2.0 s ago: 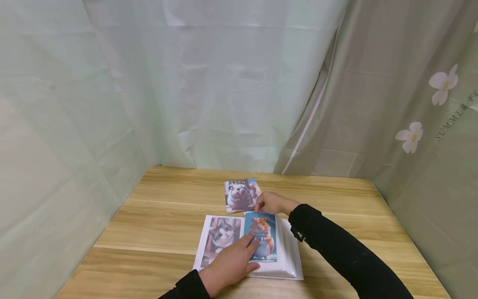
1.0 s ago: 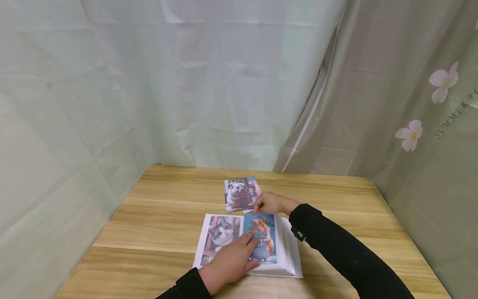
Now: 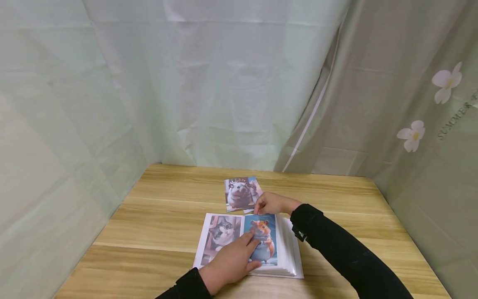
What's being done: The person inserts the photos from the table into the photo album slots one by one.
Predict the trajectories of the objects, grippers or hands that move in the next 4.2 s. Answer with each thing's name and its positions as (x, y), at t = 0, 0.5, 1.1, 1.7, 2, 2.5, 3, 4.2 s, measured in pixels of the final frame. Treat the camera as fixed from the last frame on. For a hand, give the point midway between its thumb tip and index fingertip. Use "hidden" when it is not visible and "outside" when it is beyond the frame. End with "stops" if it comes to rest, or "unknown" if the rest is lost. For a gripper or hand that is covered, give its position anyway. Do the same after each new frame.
orange hamster photo on blue background: (261, 239) (261, 239) (260, 237) (256, 232) (251, 228) hidden hidden hidden
left hand: (252, 253) (252, 253) (254, 256) (253, 248) (248, 243) (222, 244) (208, 251) (203, 262)
right hand: (250, 215) (252, 214) (255, 208) (260, 200) (262, 200) (262, 202) (259, 204) (255, 198)

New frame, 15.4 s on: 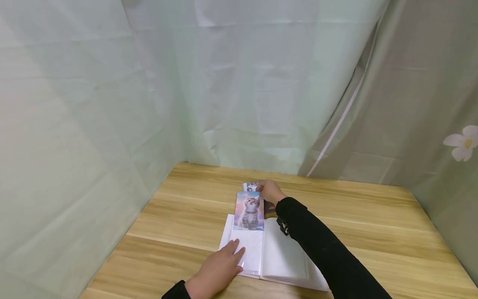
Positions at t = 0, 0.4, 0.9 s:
gray kitten photo on pastel background: (249, 211) (249, 212) (248, 221)

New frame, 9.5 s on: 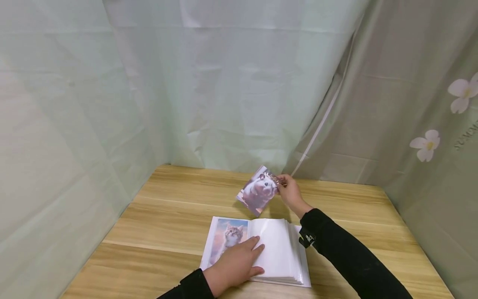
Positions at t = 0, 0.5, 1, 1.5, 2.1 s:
crowned white animal photo: hidden (260, 192) (264, 197) (269, 201) (270, 200)

